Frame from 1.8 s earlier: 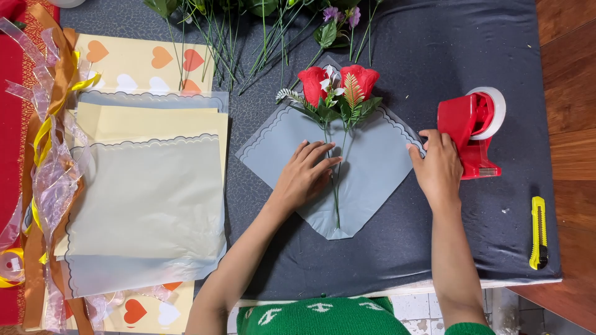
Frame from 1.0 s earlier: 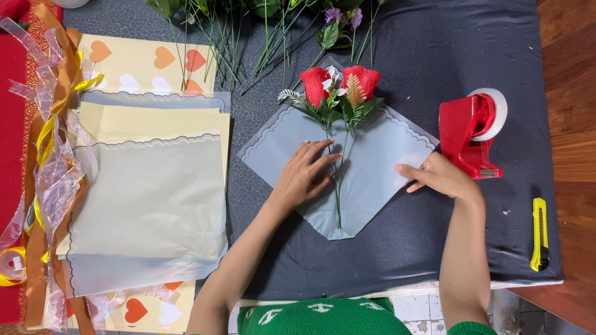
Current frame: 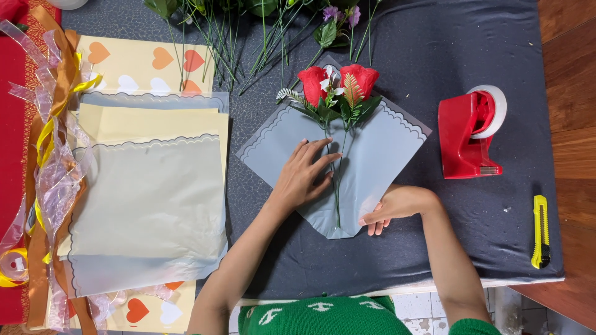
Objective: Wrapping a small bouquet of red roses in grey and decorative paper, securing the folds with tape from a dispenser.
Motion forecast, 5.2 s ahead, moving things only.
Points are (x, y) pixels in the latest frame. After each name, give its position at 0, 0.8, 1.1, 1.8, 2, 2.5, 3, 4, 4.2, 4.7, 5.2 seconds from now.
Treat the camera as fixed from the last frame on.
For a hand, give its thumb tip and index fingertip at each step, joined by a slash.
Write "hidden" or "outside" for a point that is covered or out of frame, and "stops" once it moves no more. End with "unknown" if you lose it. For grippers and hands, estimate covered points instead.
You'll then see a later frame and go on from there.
red rose bouquet: (337, 97) (337, 97) (337, 97) (337, 97) (337, 97) (337, 97) (337, 97) (339, 81) (336, 79) (333, 79) (326, 79)
grey scalloped wrapping sheet: (344, 163) (344, 162) (343, 163) (302, 159) (317, 157) (317, 156) (337, 167) (331, 156) (330, 155) (327, 155) (335, 150)
left hand: (330, 175)/(339, 155) (330, 174)/(336, 154) (331, 173)/(336, 153) (389, 156)/(372, 109) (424, 177)/(403, 110) (385, 136)/(376, 141) (353, 124)/(354, 129) (316, 124)/(310, 124) (311, 125)/(303, 125) (298, 124)/(297, 127) (290, 148)/(289, 150)
right hand: (362, 225)/(359, 221) (357, 230)/(351, 232) (343, 226)/(351, 231) (331, 223)/(340, 229) (334, 224)/(351, 235) (340, 223)/(348, 231) (344, 214)/(364, 209) (357, 221)/(363, 211) (352, 227)/(361, 214) (354, 222)/(351, 216) (384, 202)/(381, 197)

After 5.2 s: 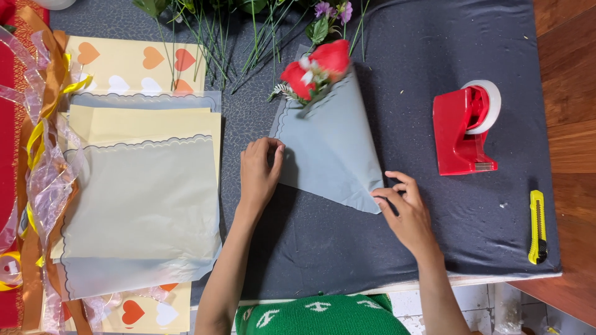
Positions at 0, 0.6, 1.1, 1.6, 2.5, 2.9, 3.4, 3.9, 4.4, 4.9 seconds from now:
red rose bouquet: (314, 77) (313, 80) (288, 116) (278, 123) stops
grey scalloped wrapping sheet: (328, 149) (331, 149) (325, 171) (326, 172) (324, 176) stops
left hand: (282, 147)/(281, 149) (290, 167)/(293, 146) (293, 202)/(287, 186) (301, 150)/(303, 138) (282, 174)/(291, 172) stops
right hand: (378, 201)/(375, 196) (370, 208)/(378, 204) (382, 215)/(384, 213) (384, 217)/(386, 217) (388, 218)/(385, 214) (383, 216)/(388, 216) (382, 215)/(380, 215) (383, 216)/(380, 214) (320, 215)/(315, 196) (325, 214)/(326, 205)

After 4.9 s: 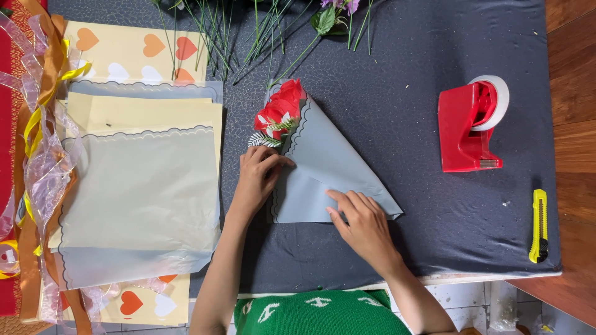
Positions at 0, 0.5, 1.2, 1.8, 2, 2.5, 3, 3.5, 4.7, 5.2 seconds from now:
piece of clear tape: hidden hidden hidden hidden hidden (494, 170) (481, 173) (457, 193) (355, 193) (355, 193)
right hand: (327, 209)/(329, 199) (351, 208)/(349, 199) (422, 201)/(410, 205) (489, 141)/(475, 146) (492, 140)/(481, 148) (502, 168)/(489, 175) (479, 172)/(468, 176) (465, 190)/(454, 188) (357, 198)/(357, 196) (356, 198)/(355, 197)

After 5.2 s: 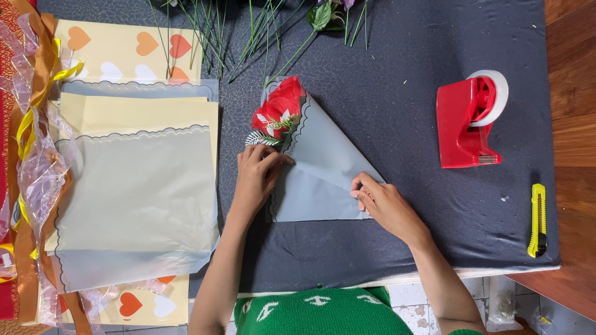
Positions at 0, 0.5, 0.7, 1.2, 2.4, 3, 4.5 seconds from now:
right hand: (355, 195)/(355, 195) (355, 195)/(355, 194) (355, 195)/(353, 193) (354, 195)/(347, 192) (362, 193)/(348, 187) (362, 193)/(344, 182) (372, 202)/(371, 197)

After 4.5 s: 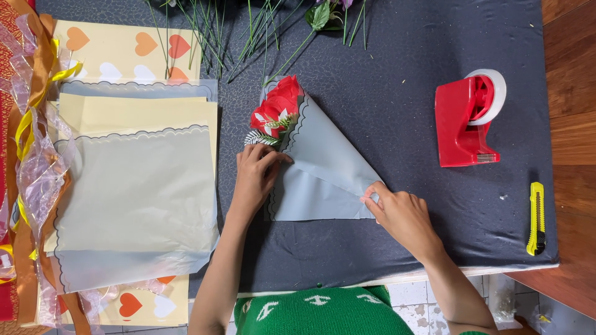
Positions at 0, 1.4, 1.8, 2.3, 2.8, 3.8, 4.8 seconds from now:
right hand: (371, 201)/(370, 197) (368, 198)/(373, 205) (367, 199)/(377, 200) (377, 201)/(378, 201) (355, 205)/(339, 189) (363, 218)/(352, 198) (368, 209)/(356, 195)

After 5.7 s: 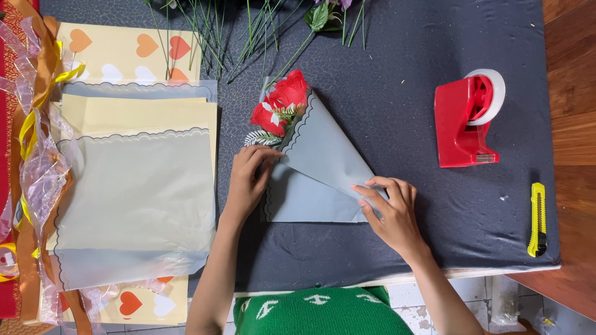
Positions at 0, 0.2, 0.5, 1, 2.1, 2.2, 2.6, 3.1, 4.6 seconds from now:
grey scalloped wrapping sheet: (320, 167) (320, 167) (320, 166) (323, 165) (318, 166) (318, 166) (318, 167) (321, 162) (326, 153)
left hand: (273, 160)/(283, 154) (259, 172)/(273, 163) (233, 187)/(248, 173) (234, 166)/(266, 163) (247, 178)/(274, 164) (250, 179)/(276, 166) (266, 197)/(281, 177) (271, 178)/(273, 172) (290, 165)/(291, 157)
right hand: (363, 201)/(354, 191) (359, 220)/(358, 196) (368, 223)/(365, 201) (374, 213)/(368, 207) (345, 213)/(329, 188) (345, 213)/(330, 189) (339, 218)/(331, 189) (343, 211)/(336, 195) (357, 190)/(362, 190)

